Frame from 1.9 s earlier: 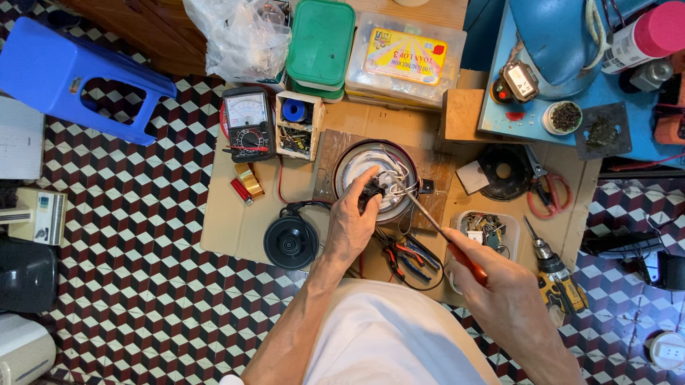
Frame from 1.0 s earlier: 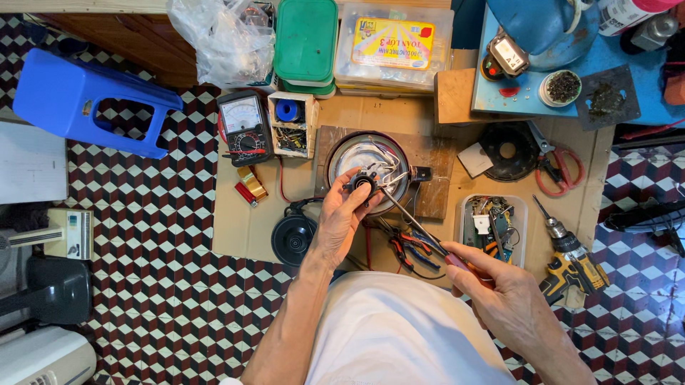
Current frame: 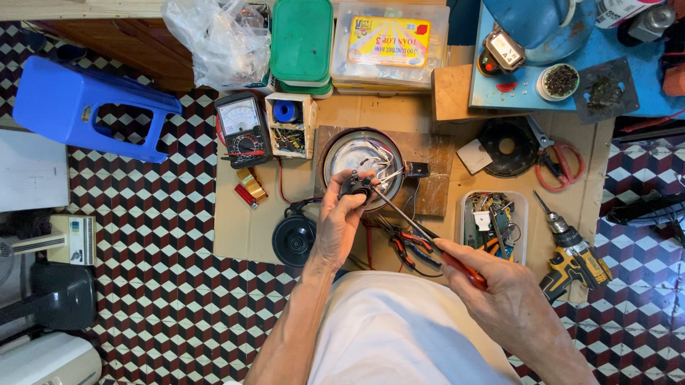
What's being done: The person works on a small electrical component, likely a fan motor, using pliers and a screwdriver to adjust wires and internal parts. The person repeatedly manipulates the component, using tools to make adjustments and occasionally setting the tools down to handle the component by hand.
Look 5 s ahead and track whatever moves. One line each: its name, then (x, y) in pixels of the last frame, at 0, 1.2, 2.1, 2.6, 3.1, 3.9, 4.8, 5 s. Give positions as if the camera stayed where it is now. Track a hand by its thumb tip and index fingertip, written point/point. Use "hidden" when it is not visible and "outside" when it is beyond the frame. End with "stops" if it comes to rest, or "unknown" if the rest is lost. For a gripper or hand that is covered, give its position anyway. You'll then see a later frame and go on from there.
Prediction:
red-handled screwdriver: (433, 242) (491, 236) hidden hidden hidden hidden (434, 220) (434, 220)
small black round kettle connector with wires: (356, 188) (357, 172) (368, 147) (371, 143) (369, 147) (372, 151) (367, 156) (367, 157)
left hand: (361, 197)/(356, 172) (358, 176)/(354, 159) (361, 142)/(357, 140) (370, 138)/(370, 138) (370, 137)/(364, 140) (373, 139)/(371, 141) (357, 143)/(360, 155) (357, 143)/(359, 157)
right hand: (445, 272)/(442, 245) (489, 265)/(491, 252) (381, 167)/(386, 156) (383, 160)/(389, 155) (382, 162)/(391, 162) (386, 166)/(392, 163) (386, 162)/(387, 157) (385, 163)/(386, 156)

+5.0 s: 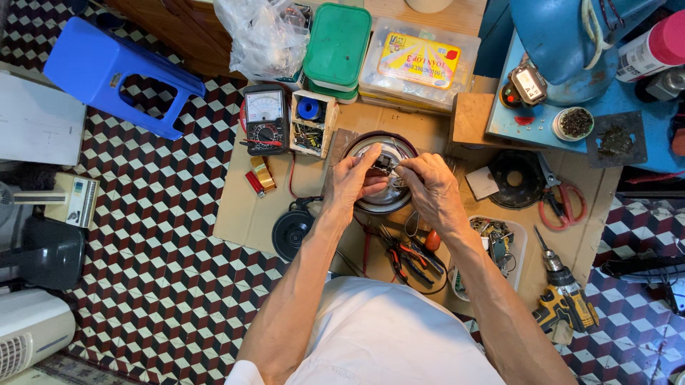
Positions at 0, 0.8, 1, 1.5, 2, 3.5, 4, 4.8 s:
left hand: (375, 149)/(373, 163) (376, 186)/(380, 146) (382, 180)/(386, 152) (375, 180)/(383, 160) (374, 178)/(384, 156) (386, 185)/(382, 161) (387, 179)/(388, 161) (385, 186)/(386, 159)

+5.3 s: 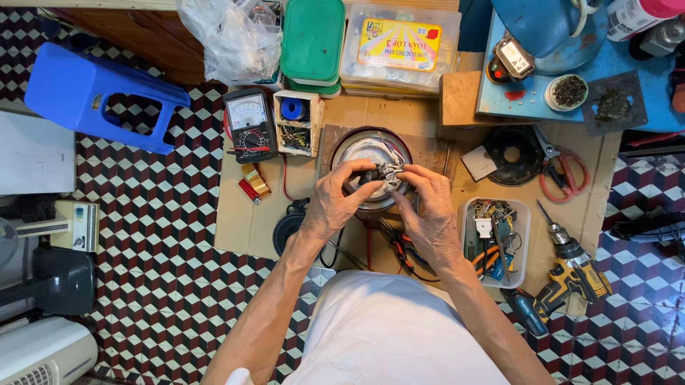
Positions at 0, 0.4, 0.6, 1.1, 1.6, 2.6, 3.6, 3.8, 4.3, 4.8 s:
small black round kettle connector with wires: (371, 174) (374, 172) (372, 172) (374, 170) (374, 172) (367, 172) (358, 165) (359, 168) (355, 163) (359, 171)
left hand: (377, 187)/(372, 167) (368, 168)/(370, 161) (367, 160)/(370, 155) (365, 146)/(370, 157) (360, 148)/(375, 158) (379, 179)/(379, 161) (355, 164)/(337, 158) (361, 162)/(336, 163) (354, 177)/(340, 153) (353, 186)/(362, 154)
right hand: (394, 198)/(401, 176) (404, 193)/(409, 175) (416, 189)/(418, 173) (407, 193)/(414, 173) (393, 194)/(400, 170) (466, 188)/(465, 171) (393, 277)/(395, 269) (438, 266)/(437, 256) (492, 251)/(502, 248) (502, 278)/(502, 265)

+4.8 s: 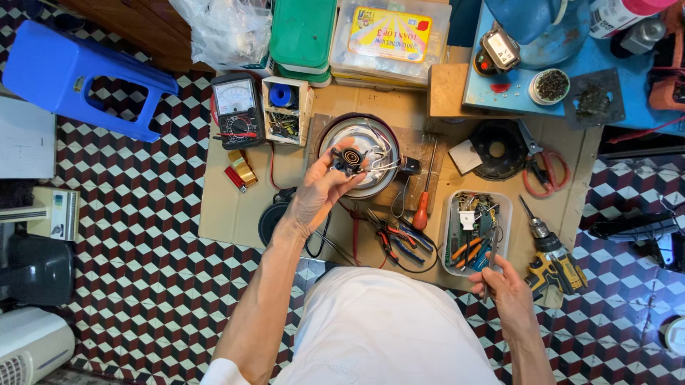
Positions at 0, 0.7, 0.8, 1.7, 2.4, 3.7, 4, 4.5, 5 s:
small black round kettle connector with wires: (349, 159) (355, 157) (354, 157) (372, 150) (382, 140) (362, 144) stops
thin dark metal file: (492, 252) (428, 203) (425, 199) (422, 146) (410, 129) (399, 158) (398, 159) (398, 159) (392, 158)
left hand: (343, 174)/(352, 143) (357, 162)/(354, 139) (355, 162)/(354, 141) (374, 166)/(374, 139) (376, 129)/(371, 125) (349, 133)/(360, 135) (353, 134)/(360, 135) (356, 133)/(362, 137) (361, 133)/(367, 141)
right hand: (488, 269)/(488, 257) (433, 224)/(424, 203) (432, 218)/(423, 200) (423, 162)/(420, 151) (403, 140)/(402, 139) (393, 161)/(392, 155) (390, 162)/(390, 157) (392, 162)/(390, 151) (393, 161)/(390, 147)

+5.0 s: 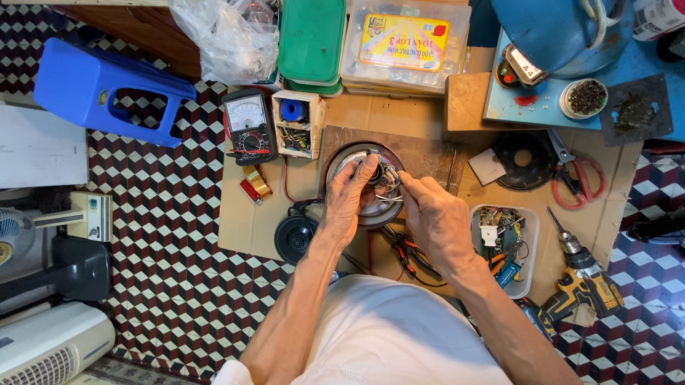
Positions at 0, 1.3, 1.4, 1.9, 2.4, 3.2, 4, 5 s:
thin dark metal file: (404, 189) (399, 188) (398, 190) (397, 192) (412, 209) (410, 216) (414, 217) (388, 245)
left hand: (371, 162)/(378, 165) (372, 164)/(384, 170) (373, 163)/(383, 172) (371, 165)/(382, 170) (370, 166)/(381, 172) (374, 172)/(379, 180) (365, 172)/(377, 174) (380, 169)/(372, 181)
right hand: (405, 191)/(402, 175) (397, 196)/(398, 192) (396, 194)/(397, 192) (392, 191)/(394, 193) (395, 186)/(393, 203) (391, 189)/(388, 205) (397, 195)/(389, 208) (378, 191)/(373, 217)

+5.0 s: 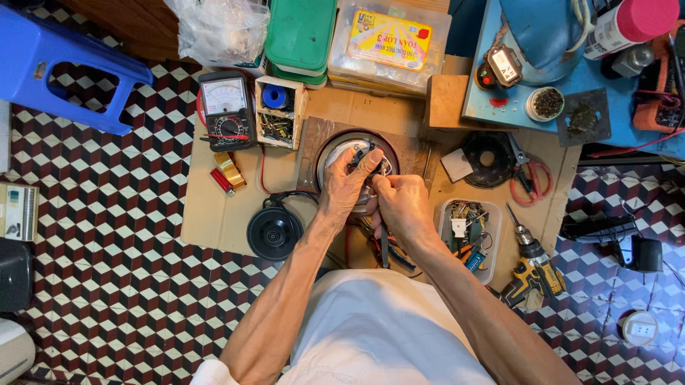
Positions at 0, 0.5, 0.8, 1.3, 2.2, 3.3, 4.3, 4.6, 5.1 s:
small black round kettle connector with wires: (371, 164) (365, 167) (360, 159) (356, 172) (372, 155) (363, 156) (356, 157) stops
thin dark metal file: (383, 227) (412, 213) (412, 223) (399, 222) (405, 192) (401, 189) (386, 196) (380, 194) (377, 191)
left hand: (378, 153)/(366, 167) (361, 151)/(371, 159) (355, 152)/(358, 151) (347, 164)/(354, 156) (369, 148)/(365, 142) (360, 143)/(363, 146) (354, 145)/(360, 147) stops
right hand: (375, 175)/(369, 201) (403, 183)/(388, 188) (399, 192)/(384, 193) (385, 199)/(373, 191) (400, 173)/(388, 187) (390, 166)/(387, 192) (376, 171)/(370, 195) (373, 167)/(370, 193) (378, 176)/(364, 187)

